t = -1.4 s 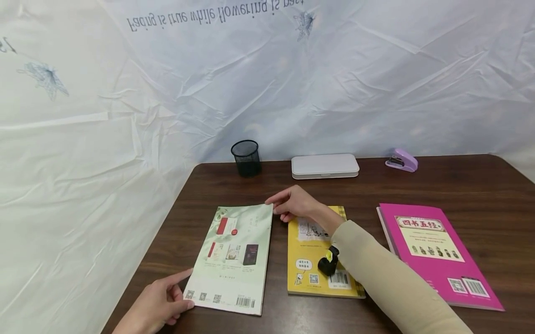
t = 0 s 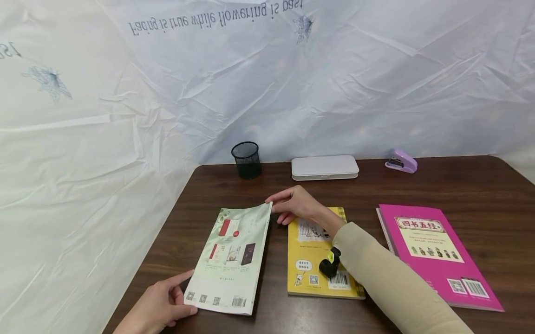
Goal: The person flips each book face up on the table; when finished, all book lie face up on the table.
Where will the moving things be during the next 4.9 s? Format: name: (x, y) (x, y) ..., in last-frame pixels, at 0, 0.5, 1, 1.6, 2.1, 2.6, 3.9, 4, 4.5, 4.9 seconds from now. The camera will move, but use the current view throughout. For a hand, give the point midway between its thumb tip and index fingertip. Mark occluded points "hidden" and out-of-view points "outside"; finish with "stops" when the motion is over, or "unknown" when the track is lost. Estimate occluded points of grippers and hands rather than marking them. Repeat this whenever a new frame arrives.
white and pale green book: (233, 254) (231, 251) (229, 250) (229, 247) (225, 234) (222, 232) (216, 222) (216, 222) (215, 223) (225, 227)
left hand: (195, 293) (196, 293) (198, 293) (192, 294) (185, 282) (180, 278) (165, 253) (164, 253) (161, 254) (172, 254)
right hand: (270, 207) (270, 207) (272, 206) (273, 206) (274, 201) (273, 195) (269, 173) (269, 173) (269, 180) (275, 187)

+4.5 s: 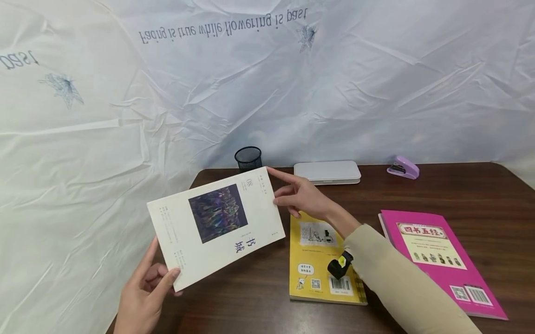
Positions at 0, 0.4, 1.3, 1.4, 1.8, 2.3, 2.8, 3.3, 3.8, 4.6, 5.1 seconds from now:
white and pale green book: (219, 225) (229, 230) (244, 241) (244, 241) (245, 245) (248, 251) stops
left hand: (166, 255) (177, 256) (194, 272) (194, 273) (196, 278) (200, 283) (201, 286) (201, 288) (202, 287) (189, 254) (194, 255)
right hand: (272, 184) (278, 191) (284, 204) (283, 205) (283, 209) (284, 216) (285, 218) (286, 218) (291, 208) (303, 241) (302, 244)

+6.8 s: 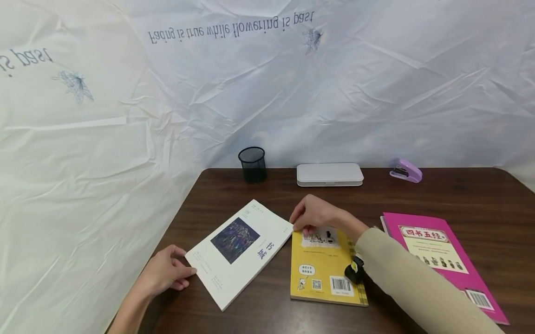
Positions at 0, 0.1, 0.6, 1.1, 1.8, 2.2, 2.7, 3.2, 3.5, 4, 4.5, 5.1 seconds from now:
white and pale green book: (240, 250) (239, 250) (236, 247) (234, 247) (232, 246) (233, 247) (233, 244) (233, 239) (232, 238) (232, 237) (233, 235) (234, 230)
left hand: (189, 266) (189, 267) (187, 270) (185, 272) (185, 277) (185, 278) (185, 278) (191, 268) (193, 264) (195, 263) (196, 262) (198, 257)
right hand: (294, 229) (293, 227) (288, 223) (285, 220) (284, 217) (284, 217) (282, 215) (277, 215) (273, 215) stops

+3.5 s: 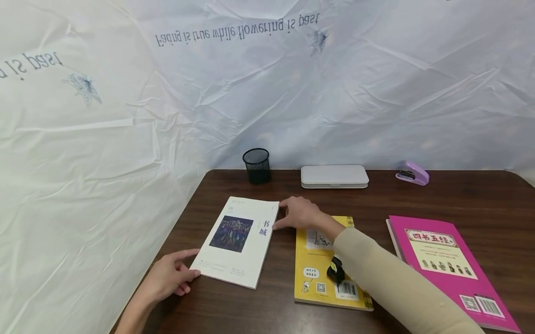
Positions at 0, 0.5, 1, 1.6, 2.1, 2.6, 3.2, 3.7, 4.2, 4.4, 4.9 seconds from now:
white and pale green book: (236, 239) (236, 238) (237, 236) (238, 231) (239, 227) stops
left hand: (197, 265) (199, 264) (200, 262) (203, 258) (204, 252) (205, 251) (205, 249) (205, 249) (206, 249) (206, 249) (237, 245)
right hand: (277, 216) (276, 216) (275, 216) (275, 215) (274, 212) (275, 212) (274, 211) (274, 210) (275, 210) (275, 209) (292, 194)

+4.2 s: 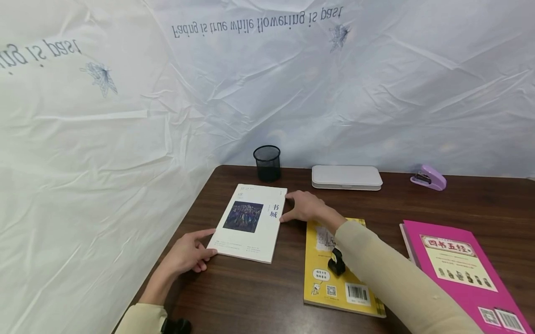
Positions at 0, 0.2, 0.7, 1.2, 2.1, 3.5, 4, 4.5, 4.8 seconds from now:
left hand: (215, 244) (215, 243) (246, 242) (300, 270) (315, 286) stops
right hand: (284, 208) (285, 207) (304, 193) (352, 200) (369, 224) (369, 224) (373, 221) stops

